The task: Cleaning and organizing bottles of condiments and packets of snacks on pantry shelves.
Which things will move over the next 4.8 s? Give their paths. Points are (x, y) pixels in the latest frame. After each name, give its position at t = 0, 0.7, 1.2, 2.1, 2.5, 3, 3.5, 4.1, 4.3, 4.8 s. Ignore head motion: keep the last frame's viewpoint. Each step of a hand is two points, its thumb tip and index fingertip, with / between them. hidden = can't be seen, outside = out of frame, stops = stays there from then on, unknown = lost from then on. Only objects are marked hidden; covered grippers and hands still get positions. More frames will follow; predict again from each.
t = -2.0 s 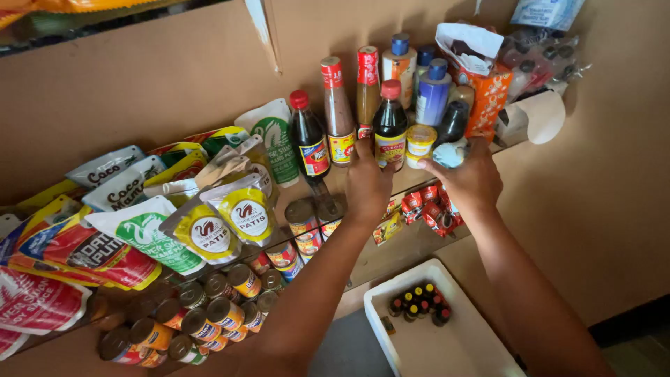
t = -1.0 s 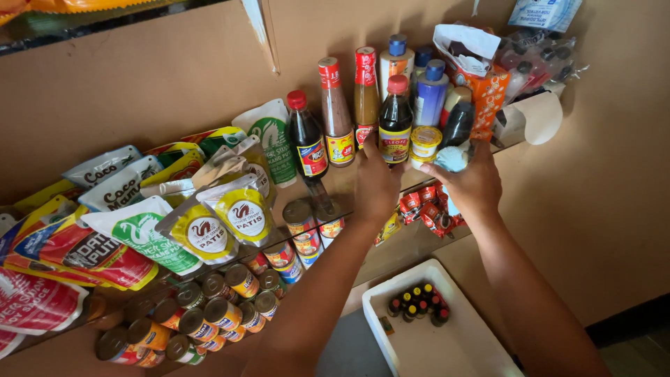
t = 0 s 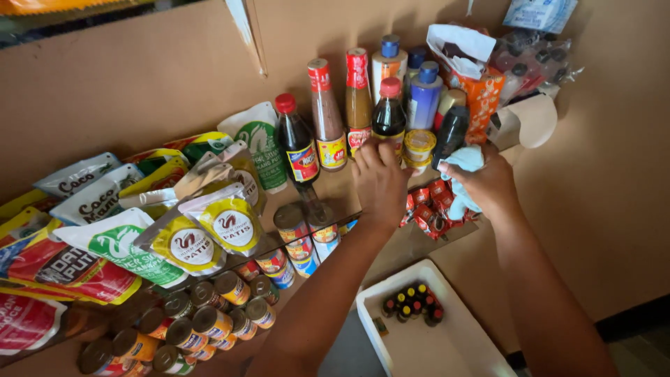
light blue cloth: (462, 171) (480, 233) (486, 363) (442, 302) (438, 326) (458, 339) (444, 368) (419, 324) (448, 321) (407, 340)
dark sauce bottle with pinkish-red cap and yellow label: (388, 120) (356, 172) stops
red-capped Datu Puti soy sauce bottle: (434, 315) (434, 315) (434, 315) (432, 315) (431, 315) (417, 340) outside (404, 345) (419, 358) (391, 308)
left hand: (415, 170)/(387, 146) (422, 259)/(412, 246) (398, 368)/(396, 352) (389, 363)/(390, 350) (407, 347)/(403, 329) (419, 372)/(414, 338) outside outside/(393, 322) outside/(417, 340) (395, 357)/(340, 280)
right hand: (443, 166)/(459, 147) (468, 227)/(467, 220) (473, 352)/(477, 351) (442, 311)/(445, 301) (438, 336)/(443, 324) (453, 315)/(452, 316) (394, 330)/(392, 319) (394, 328)/(394, 307) (440, 308)/(416, 293) (379, 341)/(378, 311)

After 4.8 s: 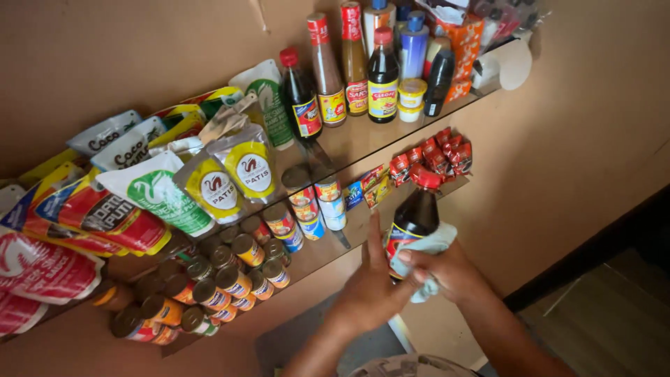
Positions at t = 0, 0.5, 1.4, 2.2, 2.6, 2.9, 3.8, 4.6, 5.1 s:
light blue cloth: (428, 254) (419, 262) (419, 244) (415, 313) (405, 274) (420, 249) (306, 150) (354, 159) (402, 172)
red-capped Datu Puti soy sauce bottle: (412, 225) (387, 250) (380, 224) (387, 248) (377, 221) (370, 215) (287, 123) (281, 135) (275, 134)
left hand: (420, 268)/(360, 210) (394, 203)/(395, 217) (376, 170)/(381, 184) (412, 181)/(401, 197) (394, 160)/(388, 182) (384, 152)/(370, 177) (292, 95)/(266, 74) (276, 110)/(254, 89) (342, 136)/(341, 115)
right hand: (403, 257)/(398, 235) (407, 272)/(392, 233) (420, 229)/(401, 231) (432, 267)/(365, 285) (401, 244)/(381, 238) (397, 253)/(400, 233) (282, 167)/(293, 134) (332, 154)/(341, 138) (382, 164)/(384, 152)

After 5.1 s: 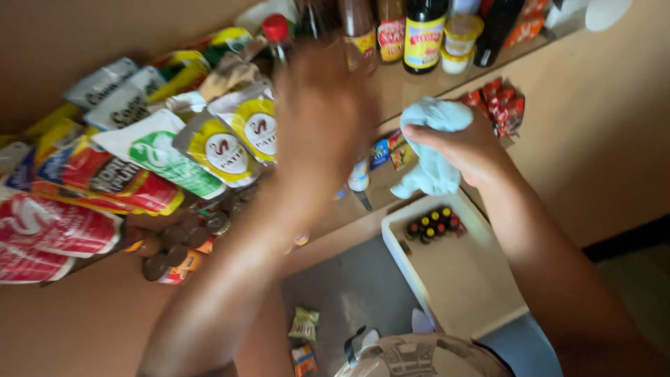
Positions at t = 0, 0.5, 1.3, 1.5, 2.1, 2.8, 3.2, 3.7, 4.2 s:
light blue cloth: (431, 141) (488, 307) (428, 215) (431, 221) (484, 244) (485, 247) (471, 222) (462, 217) (424, 258)
yellow-capped ribbed sauce bottle: (428, 235) (428, 235) (436, 211) (437, 206) (452, 228) (433, 290) (409, 231) (408, 261) (359, 213)
left hand: (362, 96)/(362, 69) (390, 294)/(381, 277) (386, 278)/(385, 270) (388, 273)/(387, 265) (452, 282)/(453, 254) (431, 338)/(463, 303) (438, 274)/(422, 234) (441, 285)/(419, 244) (398, 225)/(363, 203)
right hand: (409, 130)/(412, 116) (486, 302)/(488, 290) (435, 222)/(433, 211) (434, 228)/(437, 217) (471, 250)/(475, 234) (444, 214)/(417, 204) (469, 204)/(431, 182) (428, 190)/(413, 185) (415, 240)/(400, 230)

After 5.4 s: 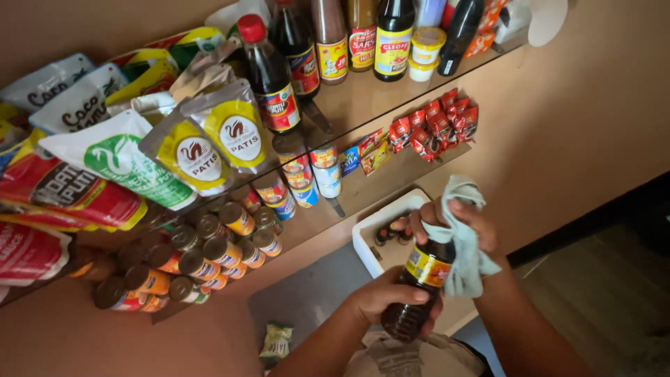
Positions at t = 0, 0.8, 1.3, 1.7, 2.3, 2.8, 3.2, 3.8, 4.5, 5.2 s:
light blue cloth: (463, 236) (447, 208) (475, 245) (455, 228) (472, 249) (469, 230) (474, 223) (422, 230) (411, 273) (422, 294)
yellow-capped ribbed sauce bottle: (421, 283) (413, 236) (424, 278) (415, 246) (426, 275) (423, 257) (430, 257) (395, 201) (377, 215) (361, 226)
left hand: (427, 296)/(432, 291) (428, 262)/(401, 229) (435, 300)/(442, 283) (425, 280)/(425, 248) (432, 299)/(443, 263) (440, 287)/(433, 255) (436, 275)/(420, 231) (402, 238)/(396, 219) (403, 214)/(386, 197) (363, 204)/(368, 200)
right hand: (461, 201)/(455, 229) (430, 183)/(428, 181) (476, 198)/(445, 192) (443, 192)/(421, 188) (475, 194)/(445, 221) (430, 210)/(414, 199) (447, 192)/(432, 189) (410, 224)/(402, 216) (397, 267)/(397, 248) (404, 284)/(403, 244)

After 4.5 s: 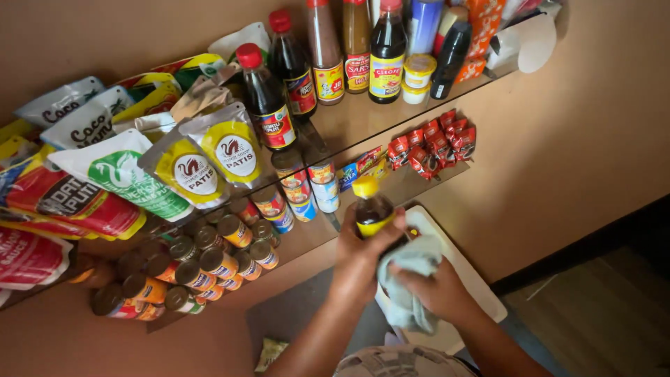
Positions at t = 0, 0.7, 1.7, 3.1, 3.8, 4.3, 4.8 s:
light blue cloth: (410, 281) (420, 301) (445, 329) (430, 334) (390, 182) (421, 143) (431, 134)
yellow-capped ribbed sauce bottle: (376, 222) (357, 231) (410, 289) (437, 287) (401, 77) (354, 57) (357, 47)
left hand: (398, 220)/(384, 204) (358, 211)/(364, 206) (414, 280)/(425, 251) (456, 290)/(445, 261) (455, 106)/(370, 3) (378, 80)/(344, 61) (383, 82)/(336, 65)
right hand: (397, 274)/(397, 255) (402, 290)/(402, 251) (407, 298)/(400, 258) (433, 257)/(419, 248) (381, 146)/(398, 97) (429, 118)/(427, 77) (431, 111)/(439, 76)

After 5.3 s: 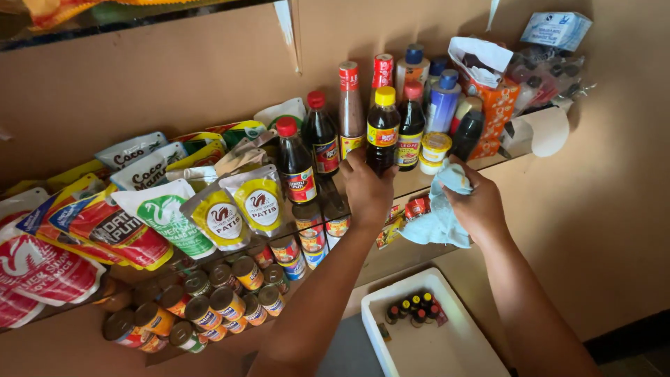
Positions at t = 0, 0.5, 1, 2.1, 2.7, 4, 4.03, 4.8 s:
light blue cloth: (441, 209) (460, 234) outside (435, 336) (457, 325) (423, 331) (423, 332) (478, 307)
yellow-capped ribbed sauce bottle: (382, 132) (385, 146) stops
brown sauce bottle with red cap and yellow label: (419, 315) (419, 315) (419, 315) (427, 318) (431, 333) (409, 290) (412, 285) (426, 374)
left hand: (395, 168)/(360, 151) (393, 186)/(363, 159) (408, 349)/(410, 340) (416, 345)/(409, 327) outside/(446, 338) (437, 314)/(392, 270) (436, 312)/(392, 268) outside
right hand: (441, 184)/(450, 157) (457, 208)/(462, 188) outside/(497, 372) (438, 337)/(440, 324) (432, 328)/(443, 304) (438, 292)/(411, 285) (435, 292)/(410, 285) (466, 318)/(442, 293)

